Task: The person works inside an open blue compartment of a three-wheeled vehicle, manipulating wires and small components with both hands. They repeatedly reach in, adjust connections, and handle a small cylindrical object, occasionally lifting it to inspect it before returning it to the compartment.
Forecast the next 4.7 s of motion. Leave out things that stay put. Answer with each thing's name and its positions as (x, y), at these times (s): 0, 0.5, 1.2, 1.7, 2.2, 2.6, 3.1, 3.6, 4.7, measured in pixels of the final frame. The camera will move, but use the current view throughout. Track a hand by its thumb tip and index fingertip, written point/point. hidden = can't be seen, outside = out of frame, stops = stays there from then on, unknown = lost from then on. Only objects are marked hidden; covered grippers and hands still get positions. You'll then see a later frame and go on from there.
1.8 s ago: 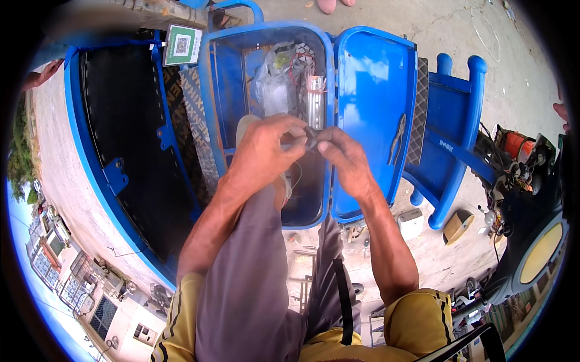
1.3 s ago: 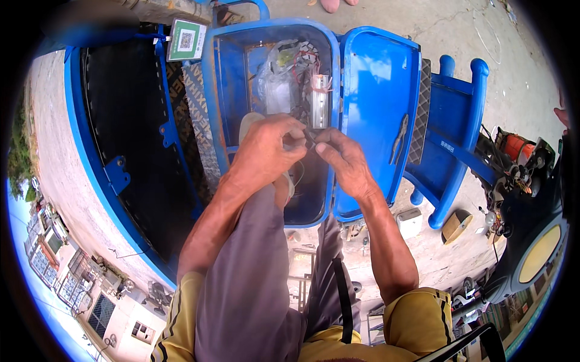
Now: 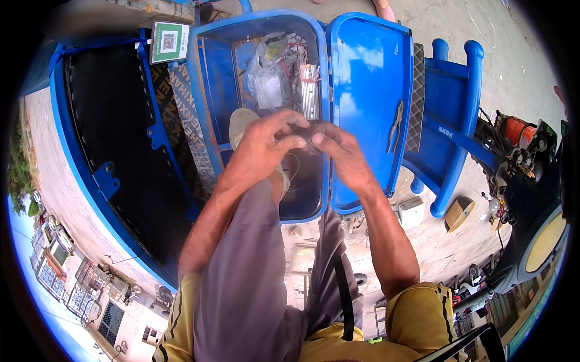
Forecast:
black electrical tape roll: (307, 136) (307, 138) (306, 118) (305, 120) (308, 120) (310, 121) (308, 121) (308, 120) (309, 146)
left hand: (301, 143)/(305, 125) (296, 140)/(306, 125) (307, 139)/(299, 119) (301, 135)/(296, 120) (305, 133)/(300, 121) (306, 134)/(301, 118) (302, 135)/(298, 121) (294, 128)/(294, 118) (296, 155)/(294, 145)
right hand: (313, 135)/(305, 143) (315, 140)/(303, 144) (302, 140)/(306, 124) (299, 139)/(305, 126) (301, 139)/(307, 128) (302, 139)/(308, 128) (298, 139)/(306, 128) (302, 141)/(309, 125) (307, 162)/(312, 148)

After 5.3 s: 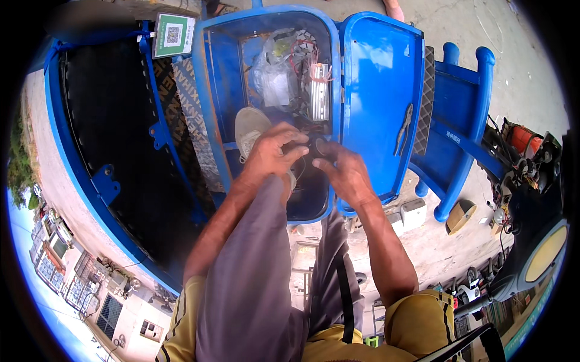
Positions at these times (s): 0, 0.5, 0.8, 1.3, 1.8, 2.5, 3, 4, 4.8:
black electrical tape roll: (319, 147) (316, 147) (324, 138) (336, 129) (391, 89) (448, 69) (422, 80) (407, 88) (386, 82)
left hand: (303, 150)/(304, 137) (302, 154)/(300, 144) (301, 157)/(310, 144) (297, 143)/(317, 126) (324, 135)/(326, 124) (333, 126)/(350, 111) (357, 134)/(349, 73) (335, 71)/(374, 59) (350, 109)/(369, 87)
right hand: (316, 161)/(322, 147) (314, 160)/(319, 144) (323, 149)/(328, 136) (339, 141)/(343, 132) (377, 108)/(385, 97) (412, 87)/(432, 81) (394, 98)/(413, 92) (354, 121)/(392, 101) (372, 111)/(382, 96)

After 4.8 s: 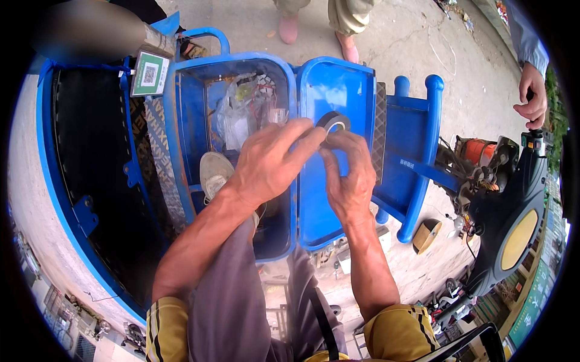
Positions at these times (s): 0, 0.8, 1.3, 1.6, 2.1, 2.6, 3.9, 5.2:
black electrical tape roll: (333, 126) (329, 132) (339, 150) (352, 182) (336, 148) (326, 151) stops
strip of black tape: hidden hidden hidden (342, 168) (290, 138) (267, 134) hidden hidden
left hand: (304, 150)/(321, 130) (305, 155)/(309, 144) (320, 176)/(327, 167) (328, 194)/(330, 191) (284, 142)/(291, 142) (262, 136)/(267, 131) (243, 159)/(248, 148) (255, 163)/(258, 147)
right hand: (325, 151)/(332, 137) (323, 151)/(332, 138) (334, 169)/(343, 156) (340, 186)/(342, 179) (333, 159)/(338, 152) (309, 155)/(314, 145) (264, 161)/(264, 160) (263, 165)/(265, 156)

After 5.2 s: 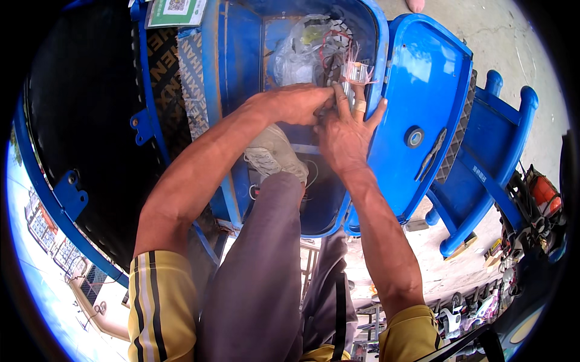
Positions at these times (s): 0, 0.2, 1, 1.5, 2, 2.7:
left hand: (315, 123)/(322, 105) (315, 121)/(323, 105) (304, 102)/(311, 95) (307, 125)/(313, 120) (309, 124)/(321, 121) (311, 142)/(311, 128)
right hand: (324, 128)/(328, 117) (324, 125)/(328, 117) (327, 129)/(327, 128) (327, 126)/(325, 121) stops

